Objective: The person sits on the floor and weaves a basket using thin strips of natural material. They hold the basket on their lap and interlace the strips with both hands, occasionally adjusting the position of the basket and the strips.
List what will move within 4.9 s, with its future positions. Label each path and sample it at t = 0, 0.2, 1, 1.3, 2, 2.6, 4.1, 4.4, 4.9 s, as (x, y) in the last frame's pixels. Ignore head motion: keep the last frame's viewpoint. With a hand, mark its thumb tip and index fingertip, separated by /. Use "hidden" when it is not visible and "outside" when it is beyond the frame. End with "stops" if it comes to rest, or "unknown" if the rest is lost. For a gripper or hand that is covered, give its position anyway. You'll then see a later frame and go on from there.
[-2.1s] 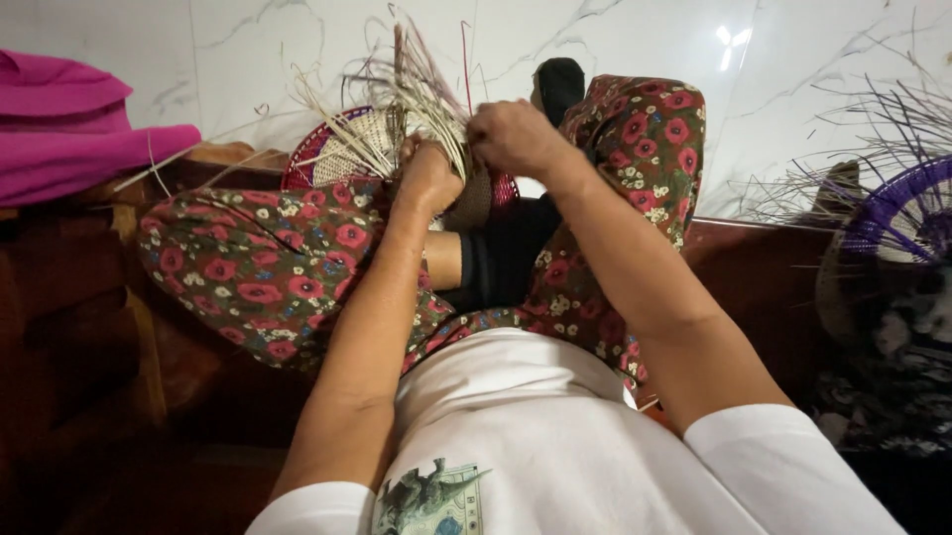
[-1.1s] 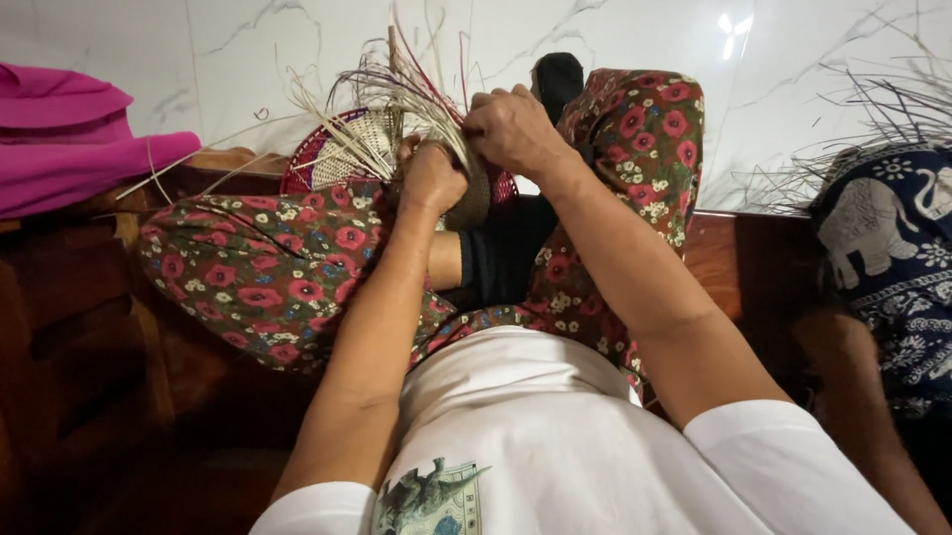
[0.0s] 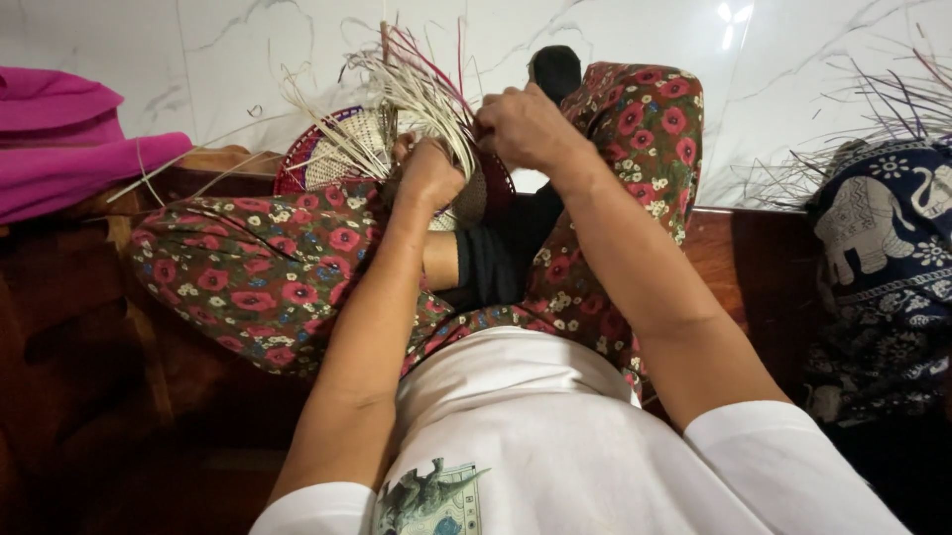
left hand: (450, 173)/(459, 172) (456, 168)/(466, 169) (458, 169)/(453, 174) (456, 156)/(453, 162) (456, 153)/(455, 159) (458, 165)/(454, 168) stops

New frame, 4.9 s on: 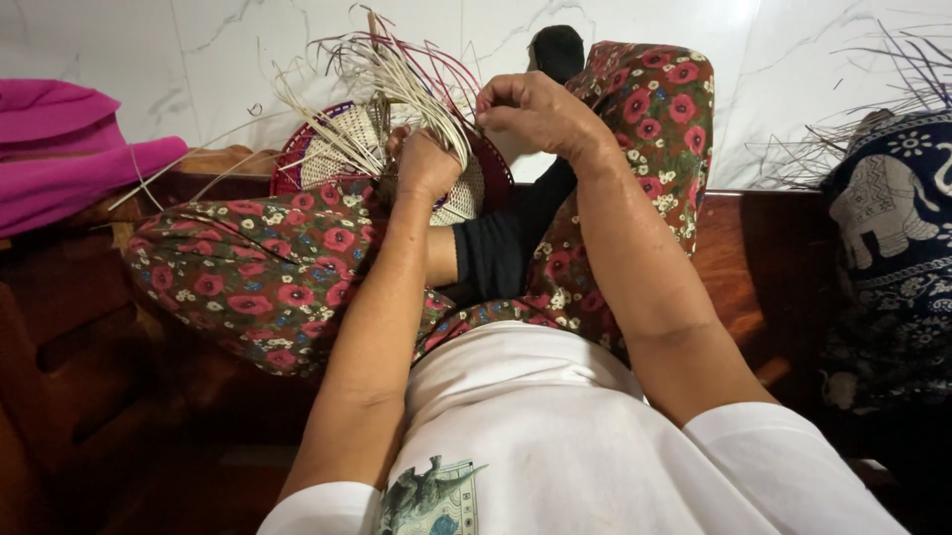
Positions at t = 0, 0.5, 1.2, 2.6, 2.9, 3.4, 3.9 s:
left hand: (450, 151)/(450, 161) (448, 149)/(449, 153) (444, 149)/(443, 155) (448, 149)/(451, 163) (444, 137)/(447, 148) (452, 145)/(450, 153) (430, 136)/(445, 135)
right hand: (482, 117)/(480, 125) (485, 114)/(484, 119) (467, 114)/(465, 117) (483, 146)/(489, 150) (467, 122)/(455, 124) (474, 127)/(469, 128) (415, 127)/(417, 137)

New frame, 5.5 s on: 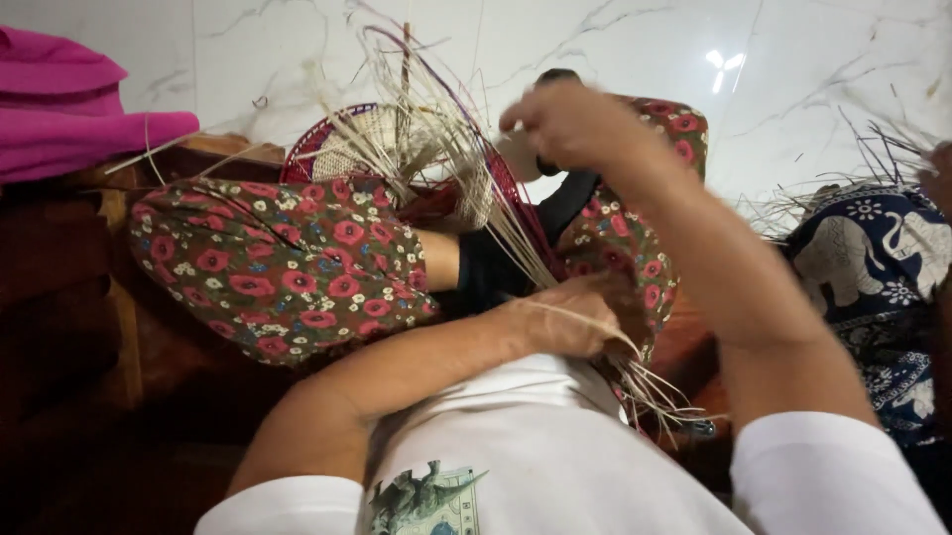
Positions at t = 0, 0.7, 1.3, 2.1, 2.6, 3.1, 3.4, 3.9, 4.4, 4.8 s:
partly woven straw basket with magenta rim: (402, 175) (415, 172) (415, 171) (417, 165) (421, 162) (427, 166) (425, 166) (441, 162) (428, 168) (418, 164)
left hand: (636, 331)/(630, 329) (565, 256)/(558, 196) (519, 169)/(547, 161) (520, 109)/(482, 135) (494, 138)/(489, 143) (552, 114)/(506, 142) (519, 104)/(494, 122) (594, 107)/(594, 118) (523, 89)/(484, 151) (493, 134)/(487, 151)
right hand: (526, 132)/(500, 134) (591, 2)/(566, 11) (504, 136)/(494, 128) (515, 143)/(505, 145) (503, 150)/(498, 146) (510, 138)/(510, 156) (518, 143)/(505, 148) (513, 133)/(505, 131) (521, 139)/(522, 146) (514, 134)/(506, 143)

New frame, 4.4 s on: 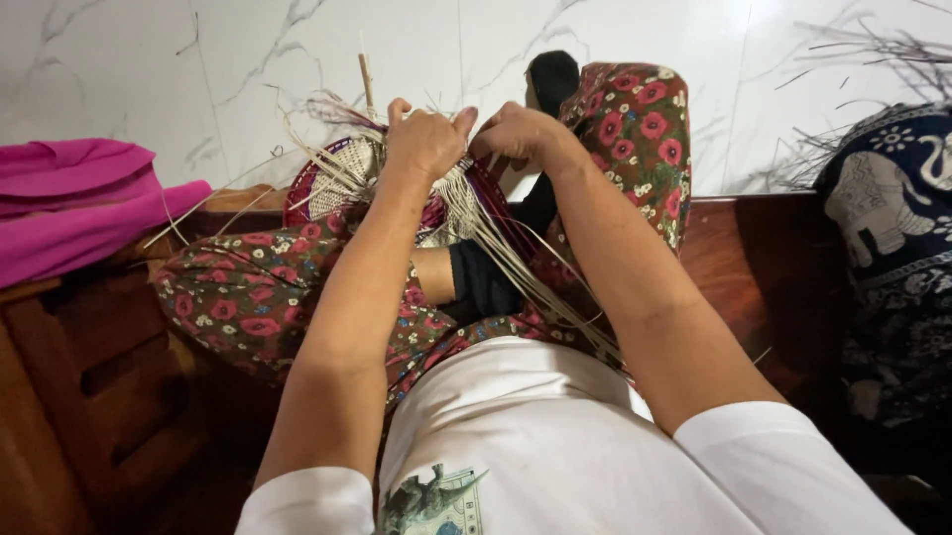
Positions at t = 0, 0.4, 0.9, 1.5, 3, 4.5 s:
partly woven straw basket with magenta rim: (396, 201) (389, 198) (376, 181) (366, 180) (369, 176) (360, 181)
left hand: (471, 105)/(448, 172) (456, 153)/(453, 171) (308, 124)/(320, 125) (409, 175)/(402, 190) (411, 172)/(409, 187) (418, 157)/(413, 176)
right hand: (481, 153)/(484, 160) (476, 149)/(470, 160) (443, 163)/(446, 155) (444, 146)/(455, 153) (434, 137)/(436, 126) (449, 138)/(436, 122)

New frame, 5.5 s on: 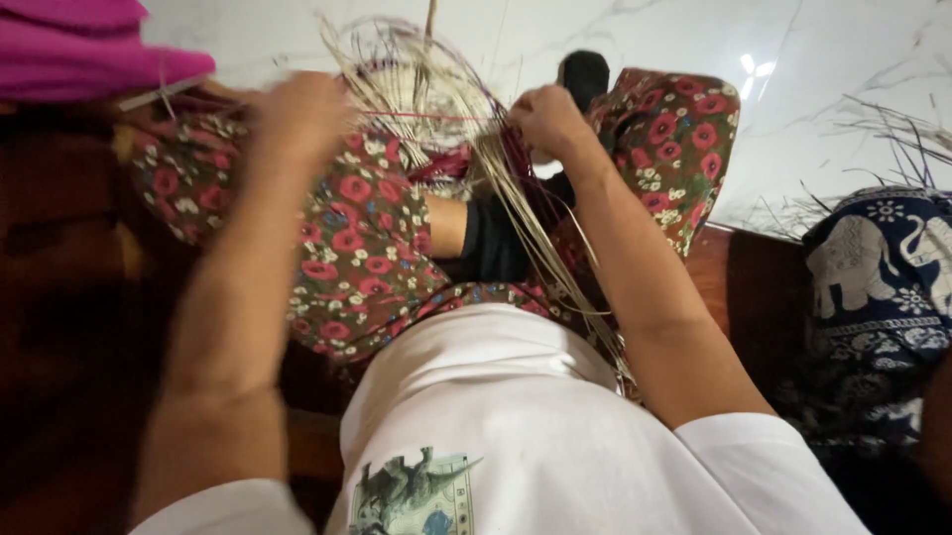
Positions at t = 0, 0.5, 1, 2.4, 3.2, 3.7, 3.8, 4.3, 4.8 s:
partly woven straw basket with magenta rim: (415, 134) (446, 146) (407, 147) (399, 139) (394, 143) (379, 137) stops
left hand: (326, 107)/(330, 129) (178, 121)/(178, 139) (25, 99)/(4, 74) (449, 143)/(446, 129) (443, 147)/(445, 131) (438, 135)/(436, 119) (431, 142)/(436, 129) (438, 125)/(433, 115) (439, 135)/(438, 133)
right hand: (513, 111)/(517, 119) (535, 122)/(537, 127) (526, 146)/(511, 115) (461, 143)/(475, 139) (447, 135)/(462, 129) (460, 151)/(461, 151) (459, 137)/(462, 139) (452, 138)/(461, 142) (454, 128)/(456, 124)

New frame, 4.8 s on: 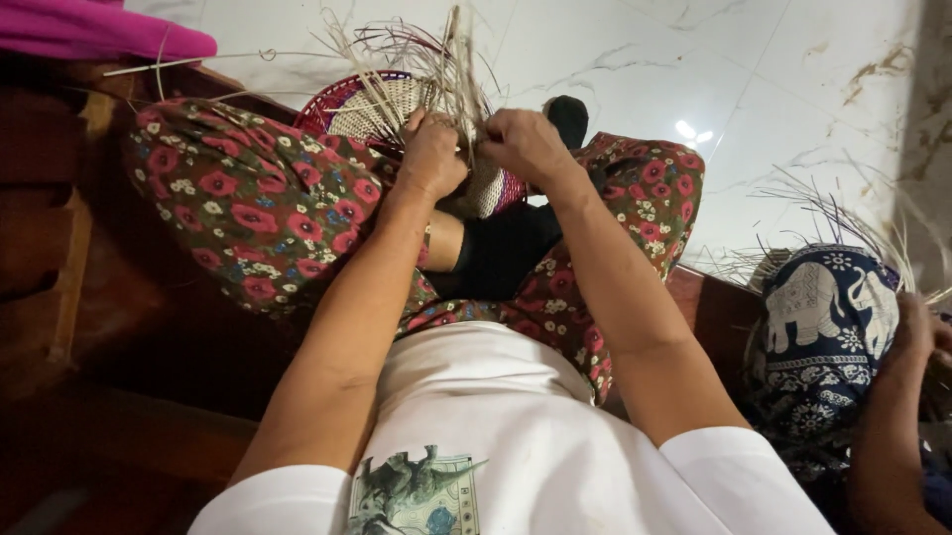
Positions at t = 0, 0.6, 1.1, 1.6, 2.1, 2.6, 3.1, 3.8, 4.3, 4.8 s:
left hand: (459, 157)/(458, 155) (461, 160)/(455, 159) (466, 156)/(454, 158) (476, 151)/(456, 152) (477, 165)/(464, 170) (473, 158)/(459, 155) (453, 157)/(441, 126) (472, 155)/(459, 159) (481, 145)/(469, 141) (475, 163)/(471, 169)
right hand: (485, 150)/(485, 147) (481, 147)/(493, 148) (496, 153)/(504, 144) (493, 154)/(502, 155) (488, 139)/(497, 140) (494, 131)/(500, 135) (490, 149)/(486, 144) (495, 166)/(499, 161) (508, 195)/(507, 161) (489, 138)/(492, 138)

